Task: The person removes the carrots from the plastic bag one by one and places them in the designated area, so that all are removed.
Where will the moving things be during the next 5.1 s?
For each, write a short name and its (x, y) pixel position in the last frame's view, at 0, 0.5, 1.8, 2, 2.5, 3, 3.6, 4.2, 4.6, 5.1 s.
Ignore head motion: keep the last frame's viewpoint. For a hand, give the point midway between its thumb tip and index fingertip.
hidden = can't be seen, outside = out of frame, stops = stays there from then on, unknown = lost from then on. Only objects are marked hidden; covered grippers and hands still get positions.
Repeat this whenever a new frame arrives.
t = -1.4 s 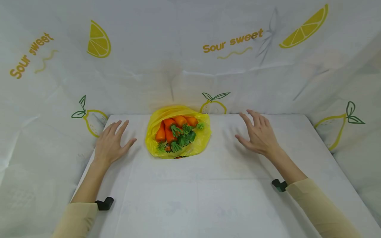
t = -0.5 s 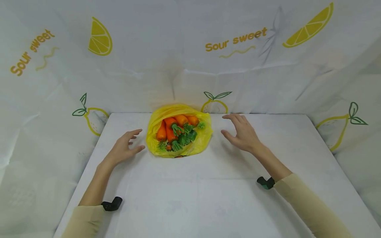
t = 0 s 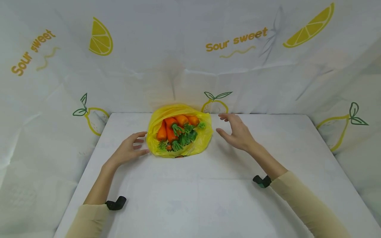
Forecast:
orange carrot with feathery leaves: (181, 120) (181, 120) (181, 120) (181, 120) (181, 118) (182, 118) (188, 119) (198, 119) (211, 117) (227, 120)
right hand: (222, 123) (211, 121) (188, 119) (187, 120) (186, 120) (189, 119) (199, 120) (211, 119) (225, 118) (241, 123)

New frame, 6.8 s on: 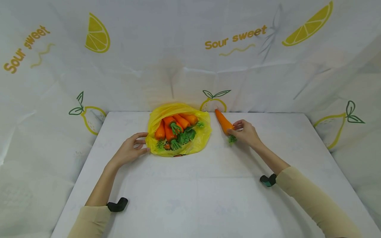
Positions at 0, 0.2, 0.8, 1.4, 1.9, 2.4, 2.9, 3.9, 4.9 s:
right hand: (236, 128) (237, 127) (236, 120) (225, 118) (212, 116) (202, 117) (199, 118) (196, 120) (200, 122)

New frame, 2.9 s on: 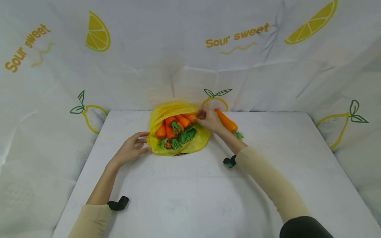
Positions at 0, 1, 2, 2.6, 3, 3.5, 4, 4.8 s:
orange carrot with thin sprigs: (190, 118) (190, 118) (191, 119) (196, 119) (202, 119) (215, 119) (238, 117) (249, 120)
right hand: (200, 117) (197, 119) (201, 121) (208, 122) (217, 123) (230, 123) (253, 122) (263, 125)

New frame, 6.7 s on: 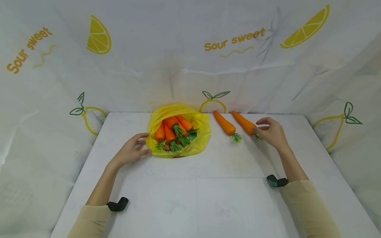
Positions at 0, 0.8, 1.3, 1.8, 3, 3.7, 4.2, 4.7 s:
right hand: (260, 126) (249, 120) (240, 118) (222, 117) (196, 125) (193, 126) stops

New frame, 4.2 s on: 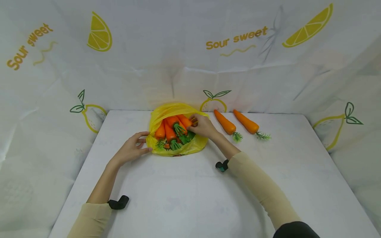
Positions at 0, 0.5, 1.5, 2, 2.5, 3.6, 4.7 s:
orange carrot with broad leaves: (186, 122) (186, 122) (189, 121) (192, 124) (200, 126) (235, 119) (236, 126)
right hand: (193, 124) (193, 125) (199, 125) (202, 128) (211, 131) (245, 125) (247, 132)

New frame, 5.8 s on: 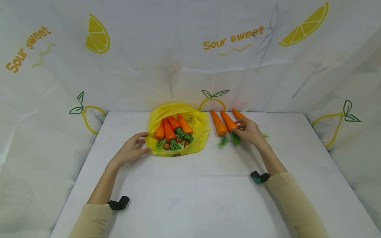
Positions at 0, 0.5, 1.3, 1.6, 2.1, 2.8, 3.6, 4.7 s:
right hand: (238, 126) (240, 125) (237, 119) (230, 118) (215, 117) (197, 126) (191, 128) (191, 129)

